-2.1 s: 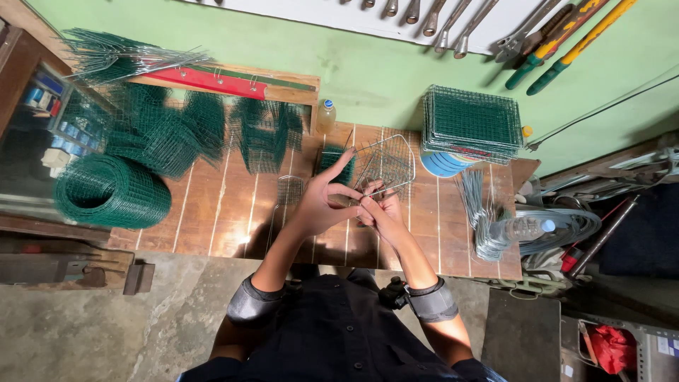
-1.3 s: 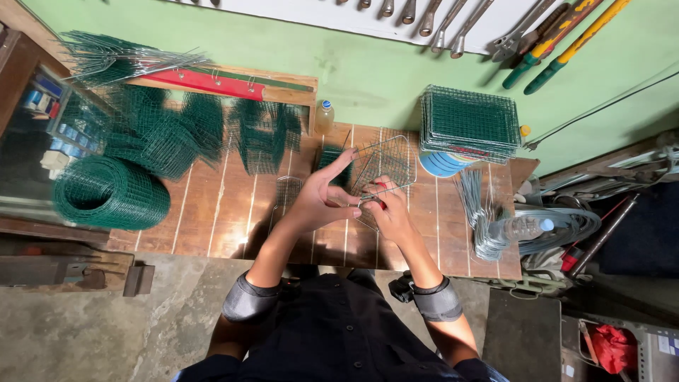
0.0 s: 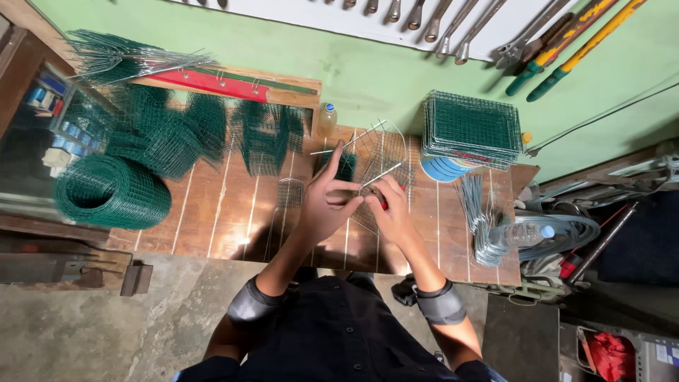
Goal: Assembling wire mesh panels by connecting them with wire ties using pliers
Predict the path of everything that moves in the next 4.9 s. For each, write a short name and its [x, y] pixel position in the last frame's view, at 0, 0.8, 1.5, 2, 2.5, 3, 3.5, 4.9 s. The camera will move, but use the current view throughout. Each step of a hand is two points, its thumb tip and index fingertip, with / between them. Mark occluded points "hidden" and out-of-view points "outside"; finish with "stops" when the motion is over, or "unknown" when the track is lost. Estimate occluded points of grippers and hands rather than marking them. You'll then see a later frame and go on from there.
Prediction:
bent wire frame with mesh panel: [369, 157] [364, 170] [366, 168] [368, 170] [373, 168] [371, 157] [372, 161] [361, 155]
red-handled pliers: [380, 198] [359, 194] [363, 194] [370, 198] [375, 197] [386, 192] [403, 190] [381, 197]
left hand: [360, 199]/[339, 142] [353, 185]/[350, 175] [356, 183]/[345, 165] [361, 198]/[339, 160] [365, 202]/[345, 155] [359, 199]/[333, 143] [359, 198]/[334, 147] [335, 165]/[334, 160]
right hand: [368, 197]/[372, 188] [365, 192]/[358, 208] [368, 194]/[362, 208] [368, 200]/[367, 201] [371, 200]/[369, 193] [384, 196]/[377, 186] [392, 181]/[387, 179] [367, 194]/[370, 187]

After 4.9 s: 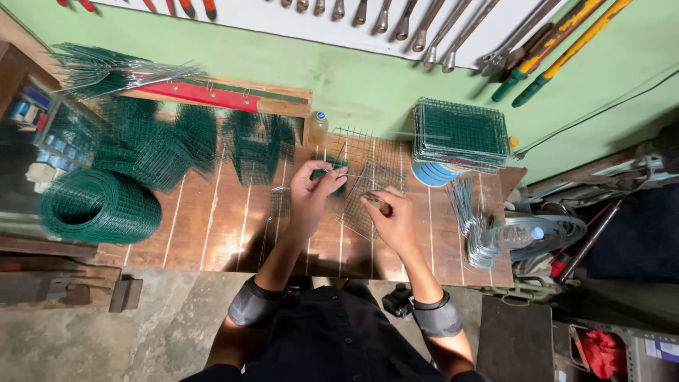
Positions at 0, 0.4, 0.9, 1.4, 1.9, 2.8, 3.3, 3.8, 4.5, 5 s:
bent wire frame with mesh panel: [358, 162] [374, 162] [382, 165] [397, 160] [393, 164] [373, 161] stops
red-handled pliers: [378, 204] [388, 199] [394, 193] [409, 192] [404, 193] stops
left hand: [332, 173]/[331, 168] [351, 184]/[354, 175] [363, 182]/[363, 176] [380, 186]/[380, 181] [376, 188]/[379, 179] [360, 190]/[343, 159] [352, 191]/[339, 162] [345, 190]/[339, 165] [351, 190]/[350, 171] [353, 190]/[350, 172]
right hand: [364, 201]/[367, 194] [380, 188]/[376, 181] [378, 186]/[377, 180] [397, 182]/[396, 180] [392, 185]/[392, 181] [401, 182]/[397, 178] [398, 180]/[393, 180] [397, 181]/[393, 179] [402, 181]/[398, 182] [401, 181]/[398, 181]

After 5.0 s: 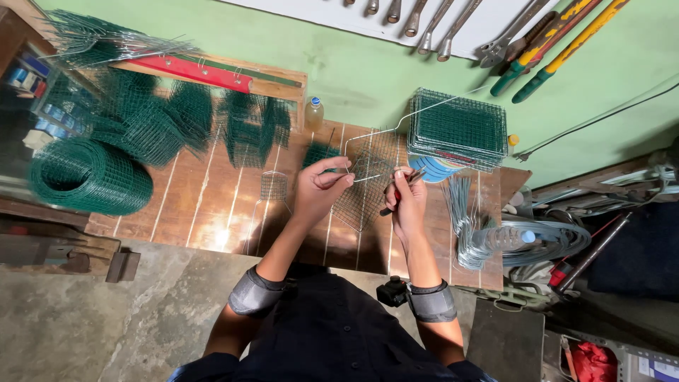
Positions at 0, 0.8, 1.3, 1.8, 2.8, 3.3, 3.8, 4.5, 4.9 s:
red-handled pliers: [402, 190] [397, 188] [383, 191] [367, 194] [372, 191] [377, 193] [377, 192] [371, 201] [375, 198]
left hand: [349, 179]/[347, 161] [351, 180]/[355, 161] [353, 177]/[358, 159] [351, 181]/[356, 159] [346, 183]/[352, 159] [350, 187]/[357, 161] [354, 186]/[350, 167] [353, 191]/[352, 182] [350, 194]/[349, 181]
right hand: [399, 172]/[396, 172] [394, 170]/[392, 170] [368, 182]/[366, 178] [361, 181]/[363, 179] [356, 190]/[357, 185] [361, 185]/[363, 184] [363, 184]/[362, 182] [363, 186]/[361, 186] [355, 196]/[361, 185]

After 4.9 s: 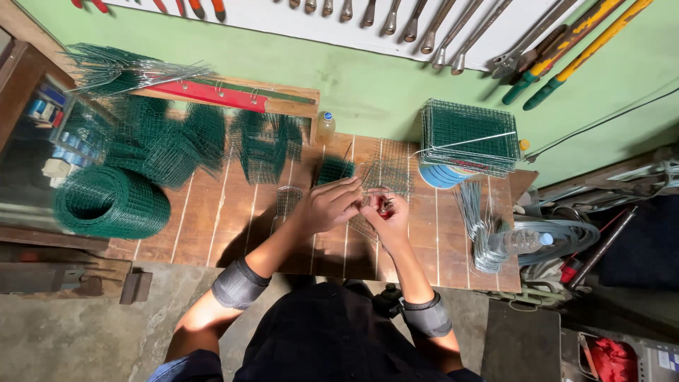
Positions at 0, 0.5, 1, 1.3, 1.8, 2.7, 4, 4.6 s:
bent wire frame with mesh panel: [377, 178] [371, 171] [367, 168] [366, 168] [360, 163] [361, 162] [362, 166] [364, 170]
red-handled pliers: [383, 208] [382, 202] [377, 203] [378, 204] [376, 202] [362, 195] [366, 201] [369, 203]
left hand: [358, 205]/[356, 192] [354, 186]/[359, 162] [351, 184]/[353, 165] [354, 186]/[355, 167] [353, 186]/[347, 163] [354, 188]/[347, 165] [354, 196]/[349, 161] [355, 202]/[350, 164]
right hand: [364, 207]/[368, 195] [372, 193]/[370, 196] [359, 197]/[359, 199] [361, 195]/[360, 198] [360, 191]/[361, 194] [365, 195]/[360, 201] [365, 201]/[368, 205] [366, 205]/[368, 203]

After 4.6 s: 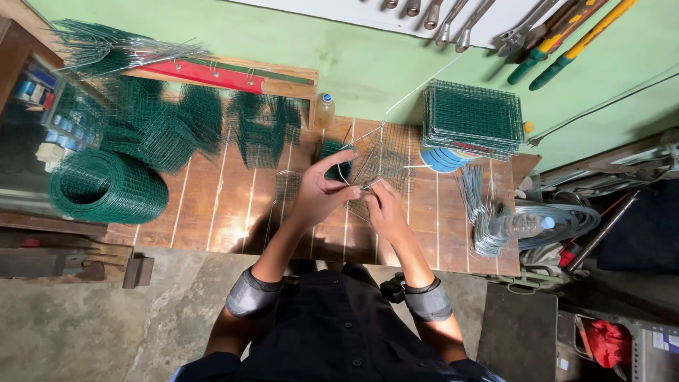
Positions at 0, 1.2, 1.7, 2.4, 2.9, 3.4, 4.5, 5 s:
bent wire frame with mesh panel: [364, 158] [358, 148] [362, 156] [357, 152] [356, 153] [353, 150] [350, 157] [356, 154]
red-handled pliers: [368, 192] [365, 194] [359, 188] [357, 188] [360, 191] [362, 190] [387, 184] [378, 186]
left hand: [354, 191]/[350, 152] [352, 178]/[341, 151] [351, 177]/[342, 168] [347, 179]/[336, 159] [349, 188]/[334, 156] [348, 187]/[329, 149] [344, 191]/[326, 149] [354, 185]/[349, 158]
right hand: [365, 194]/[367, 192] [367, 196]/[367, 199] [363, 188]/[359, 201] [358, 188]/[359, 197] [362, 192]/[366, 203] [363, 191]/[361, 198] [375, 176]/[374, 177] [367, 179]/[362, 178]

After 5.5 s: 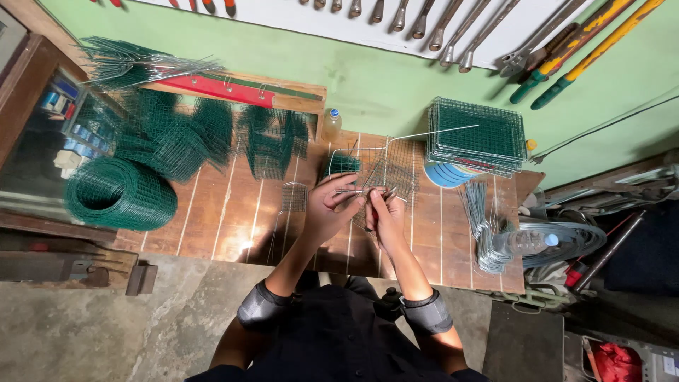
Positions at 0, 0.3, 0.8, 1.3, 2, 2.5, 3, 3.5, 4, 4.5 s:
red-handled pliers: [384, 201] [383, 200] [384, 202] [384, 202] [383, 197] [379, 197] [378, 192] [367, 193] stops
left hand: [360, 200]/[356, 175] [360, 198]/[356, 178] [355, 197]/[351, 186] [353, 197]/[350, 183] [353, 194]/[344, 182] [349, 191]/[337, 188] [347, 185]/[347, 165] [350, 187]/[346, 160] [352, 188]/[351, 165] [352, 188]/[350, 165]

